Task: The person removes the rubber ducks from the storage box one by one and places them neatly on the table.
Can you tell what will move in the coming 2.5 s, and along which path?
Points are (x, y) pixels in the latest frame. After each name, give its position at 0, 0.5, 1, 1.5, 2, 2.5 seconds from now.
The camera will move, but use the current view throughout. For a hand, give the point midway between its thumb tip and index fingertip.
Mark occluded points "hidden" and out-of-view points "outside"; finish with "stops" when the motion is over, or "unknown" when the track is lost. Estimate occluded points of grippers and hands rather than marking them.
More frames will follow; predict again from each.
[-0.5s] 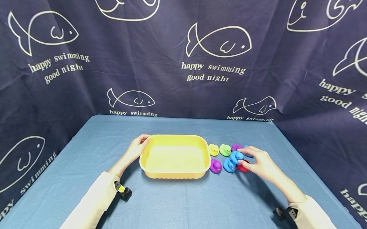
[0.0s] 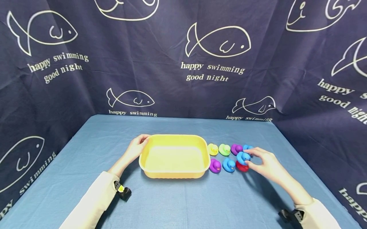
blue rubber duck: (243, 158) (247, 158) (254, 159) (257, 163) stops
right hand: (249, 158) (253, 158) (260, 159) (262, 163) (262, 165) (260, 165)

